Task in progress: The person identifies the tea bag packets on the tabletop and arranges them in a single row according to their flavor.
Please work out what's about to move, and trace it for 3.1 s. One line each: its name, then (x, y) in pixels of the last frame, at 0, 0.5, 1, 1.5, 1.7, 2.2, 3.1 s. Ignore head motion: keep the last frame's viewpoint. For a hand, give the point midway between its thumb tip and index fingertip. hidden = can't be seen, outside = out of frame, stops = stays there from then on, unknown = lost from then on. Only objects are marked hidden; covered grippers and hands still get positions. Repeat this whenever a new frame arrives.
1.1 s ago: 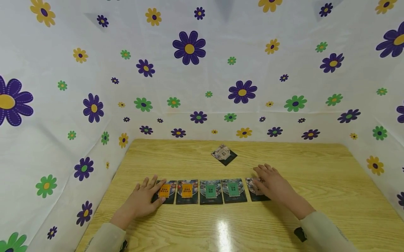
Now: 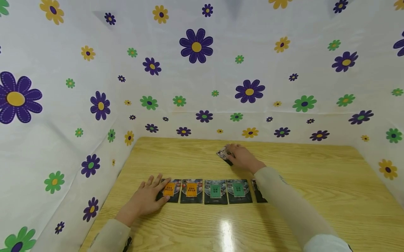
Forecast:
beige and black tea bag packet: (227, 155) (231, 157) (242, 160) (260, 164) (269, 165) (280, 172) (285, 180)
right hand: (227, 150) (230, 153) (241, 155) (258, 159) (266, 161) (277, 168) (281, 176)

